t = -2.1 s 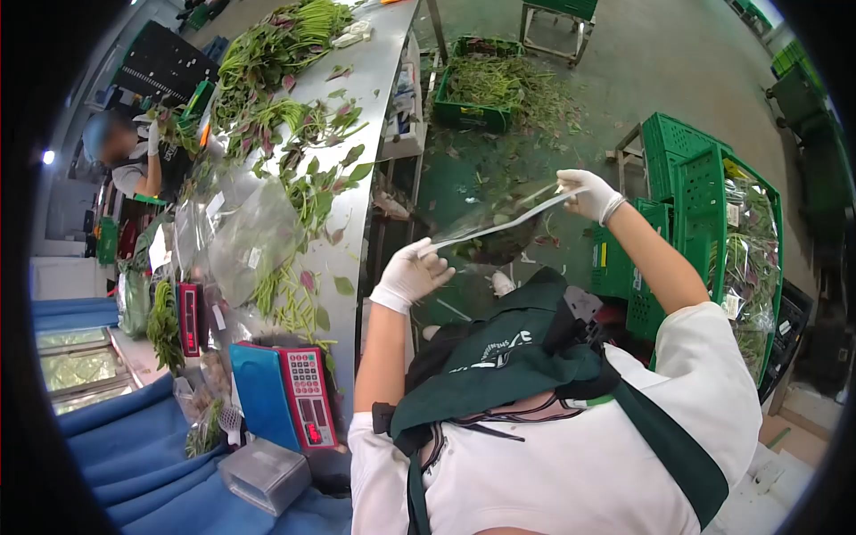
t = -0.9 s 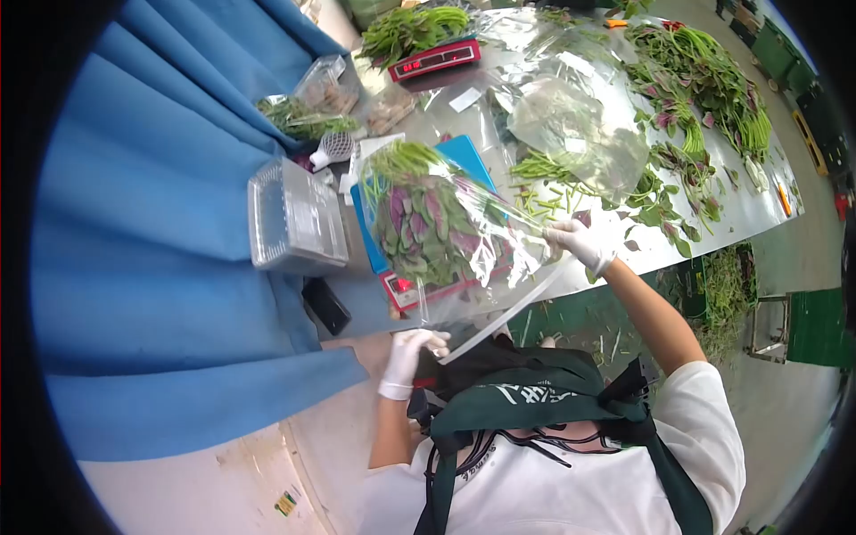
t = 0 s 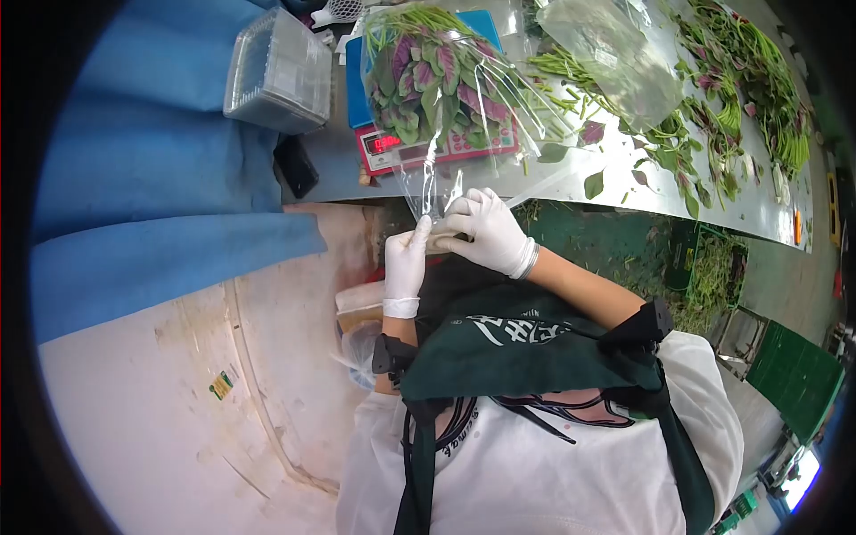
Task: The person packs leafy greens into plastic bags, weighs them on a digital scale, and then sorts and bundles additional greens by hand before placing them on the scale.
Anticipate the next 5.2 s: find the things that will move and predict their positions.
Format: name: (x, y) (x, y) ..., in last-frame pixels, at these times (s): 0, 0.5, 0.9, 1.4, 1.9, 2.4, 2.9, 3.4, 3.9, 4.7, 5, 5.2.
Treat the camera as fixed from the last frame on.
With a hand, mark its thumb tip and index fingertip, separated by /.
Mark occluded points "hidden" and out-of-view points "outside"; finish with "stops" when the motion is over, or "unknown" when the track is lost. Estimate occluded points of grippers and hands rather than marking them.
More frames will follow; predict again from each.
clear labelled bag of leafy greens: (435, 87) (431, 89) (432, 89) (441, 83) (441, 79) (440, 61) (445, 2) outside (430, 64) (428, 71) (438, 73) (439, 73)
thin white backing strip: (448, 238) (446, 239) (481, 183) hidden hidden hidden hidden hidden hidden hidden hidden hidden
left hand: (425, 218)/(442, 231) (426, 216)/(439, 240) (422, 212)/(443, 232) (407, 217)/(408, 206) (401, 163)/(390, 147) (375, 133)/(376, 123) outside (221, 8)/(236, 2) (354, 130)/(364, 135) (348, 117)/(364, 126) (368, 109)/(373, 124) (364, 115)/(362, 121)
right hand: (444, 241)/(448, 231) (445, 237)/(449, 230) (465, 249)/(470, 236) (610, 312)/(614, 309) (556, 105)/(551, 89) (561, 65)/(561, 60) unknown

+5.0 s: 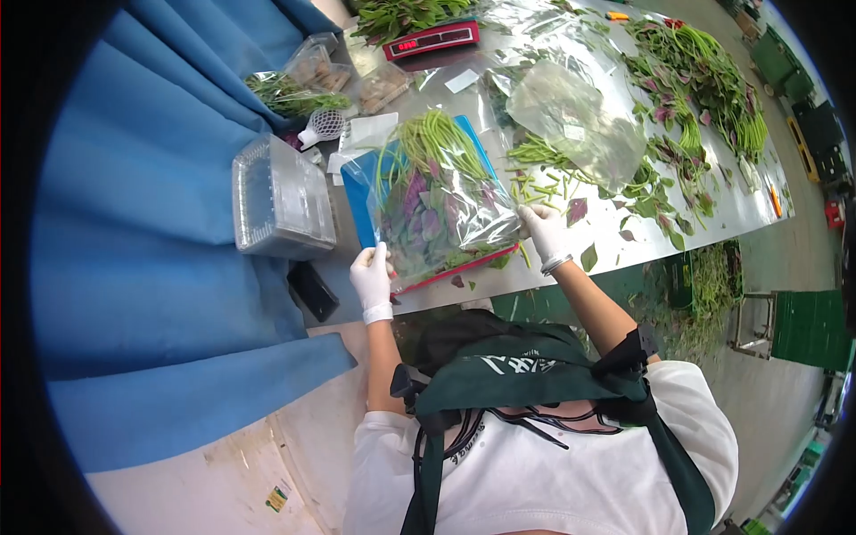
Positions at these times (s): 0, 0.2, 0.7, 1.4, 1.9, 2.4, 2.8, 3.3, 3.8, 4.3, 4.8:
clear labelled bag of leafy greens: (439, 198) (439, 197) (440, 188) (432, 198) (413, 146) (487, 175) (535, 161) (570, 123) (679, 121) (644, 103) (654, 120)
left hand: (382, 242)/(389, 255) (380, 248)/(379, 254) (467, 248)/(439, 207) (408, 268)/(387, 243) (254, 105)/(285, 80) (500, 211)/(507, 208) (543, 177)/(544, 174) (565, 146)/(564, 141) (589, 157)/(586, 173) (552, 107)/(544, 103) (506, 84)/(498, 96)
right hand: (520, 205)/(518, 222) (520, 209)/(519, 225) (546, 199)/(545, 205) (520, 227)/(500, 202) outside (615, 83)/(616, 54) (662, 135)/(656, 94) (639, 177)/(616, 163) (703, 158)/(688, 154) (674, 143)/(664, 137) (681, 157)/(670, 154)

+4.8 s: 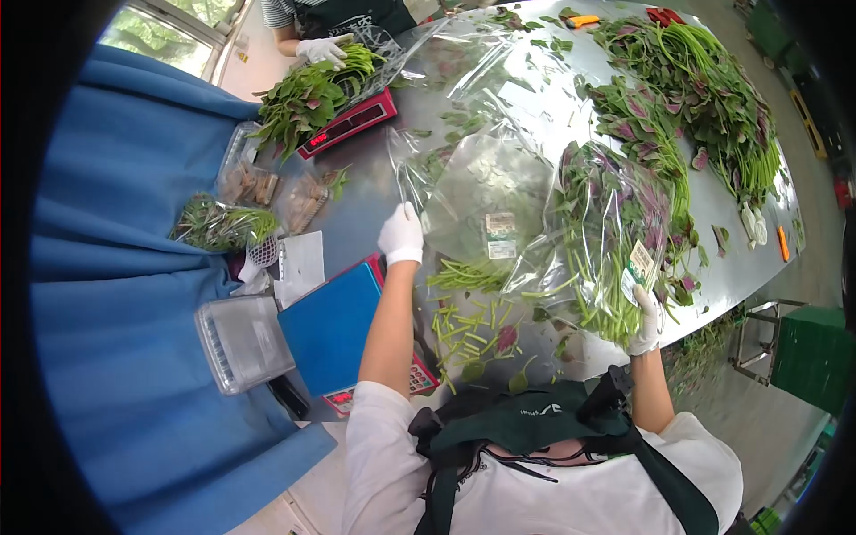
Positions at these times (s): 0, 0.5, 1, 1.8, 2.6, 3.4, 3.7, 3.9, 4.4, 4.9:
clear labelled bag of leafy greens: (605, 238) (601, 242) (487, 221) (459, 286) (458, 288) (458, 218) stops
translucent plastic sheet: (491, 201) (491, 201) (491, 201) (526, 200) (537, 152) (634, 141) (456, 172) (391, 272) (354, 330) (348, 336)
left hand: (410, 206)/(408, 216) (428, 227)/(392, 202) (430, 283)/(463, 265) (428, 313)/(434, 298) (422, 305)/(441, 289) (420, 234)/(396, 240) (400, 326)/(409, 297) (333, 423)/(350, 381) (366, 380)/(343, 370) (365, 392)/(360, 380)
right hand: (637, 287)/(627, 272) (626, 291)/(619, 276) (535, 294)/(520, 267) (502, 142)/(509, 129) (569, 92)/(572, 98) (672, 104)/(651, 93) (641, 97)/(597, 77) (487, 197)/(470, 183) (402, 427)/(405, 435) (552, 385)/(542, 382)

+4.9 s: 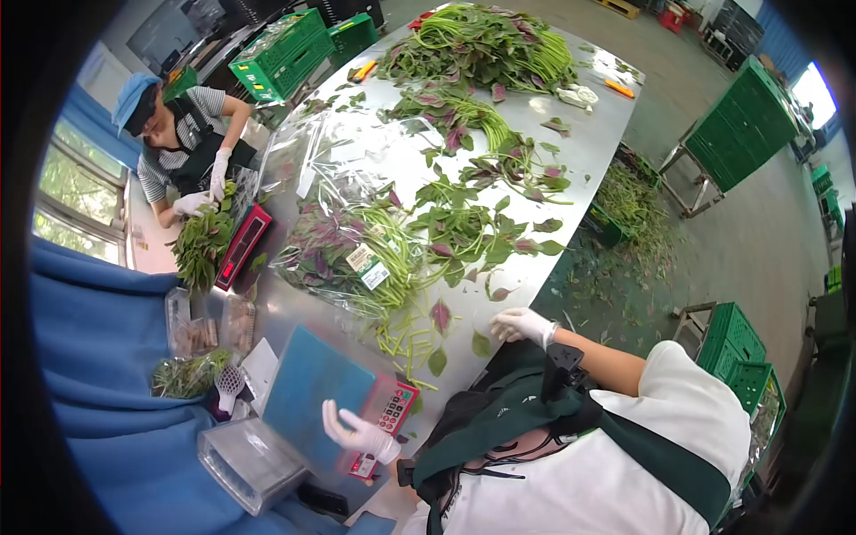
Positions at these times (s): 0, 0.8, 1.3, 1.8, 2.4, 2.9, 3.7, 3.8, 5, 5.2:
wooden-handled knife: hidden hidden hidden (356, 505) (606, 219) (620, 180) (567, 100) (565, 86) (583, 78) (583, 78)
clump of loose leafy sprigs: (461, 227) (461, 227) (461, 227) (461, 227) (461, 227) (461, 227) (479, 192) (478, 190) (467, 205) (467, 205)
left hand: (340, 412)/(332, 404) (414, 423)/(408, 419) (373, 479)/(354, 479) (384, 494)/(387, 488) (559, 285)/(570, 278) (498, 275)/(475, 278) (507, 191)/(497, 196) (503, 186)/(497, 193) (541, 182)/(533, 181) (538, 195)/(530, 194)
right hand: (497, 316)/(490, 323) (474, 366)/(472, 364) (470, 373)/(467, 368) (501, 377)/(498, 372) (566, 281)/(555, 281) (602, 232)/(593, 235) (581, 127)/(583, 116) (574, 119)/(574, 101) (495, 114)/(497, 108) (498, 106)/(499, 106)

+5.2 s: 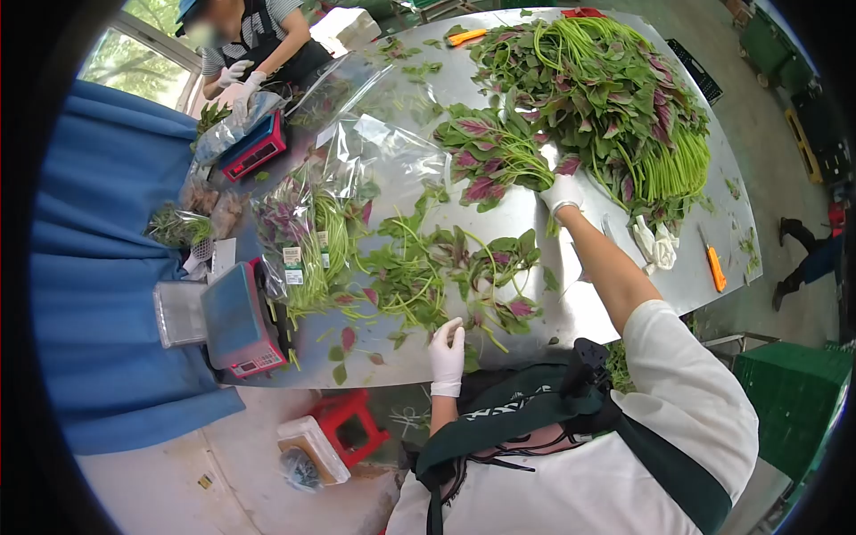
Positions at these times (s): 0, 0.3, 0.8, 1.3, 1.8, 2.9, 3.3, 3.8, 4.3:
bunch of green and purple amaranth: (506, 155) (503, 156) (498, 149) (543, 155) (554, 173) (411, 270) (436, 278) (438, 275) (462, 284)
left hand: (460, 329)/(459, 319) (465, 325)/(464, 316) (465, 321)/(464, 313) (466, 323)/(466, 316) (469, 320)/(473, 312) (417, 284)/(453, 231) (419, 283)/(460, 231) (427, 285)/(462, 230) (500, 322)/(515, 239)
right hand: (546, 188)/(552, 185) (546, 186)/(553, 183) (529, 167)/(526, 176) (574, 184)/(581, 187) (592, 178)/(591, 163) (511, 305)/(515, 255) (538, 276)/(537, 271) (681, 301)/(683, 301) (565, 302)/(564, 292)

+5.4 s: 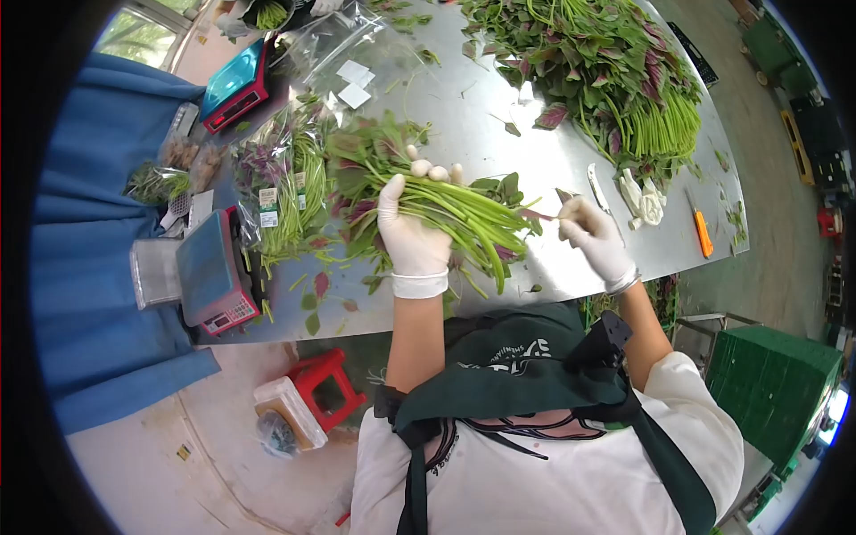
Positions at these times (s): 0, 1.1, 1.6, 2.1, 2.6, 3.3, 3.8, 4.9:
bunch of green and purple amaranth: (421, 198) (405, 200) (396, 204) (379, 205) (401, 206) (404, 210) (394, 200) (374, 209)
left hand: (401, 178)/(411, 150) (387, 172)/(406, 158) (394, 172)/(412, 159) (355, 180)/(377, 167) (348, 192)/(371, 174) (372, 185)/(398, 166) (334, 189)/(358, 166) (314, 209)/(337, 183)
right hand: (562, 224)/(561, 222) (498, 226)/(497, 216) (467, 238)/(469, 213) (533, 234)/(533, 225) (489, 240)/(480, 231) (466, 191)/(469, 180) (501, 236)/(509, 225) (552, 201)/(553, 199)

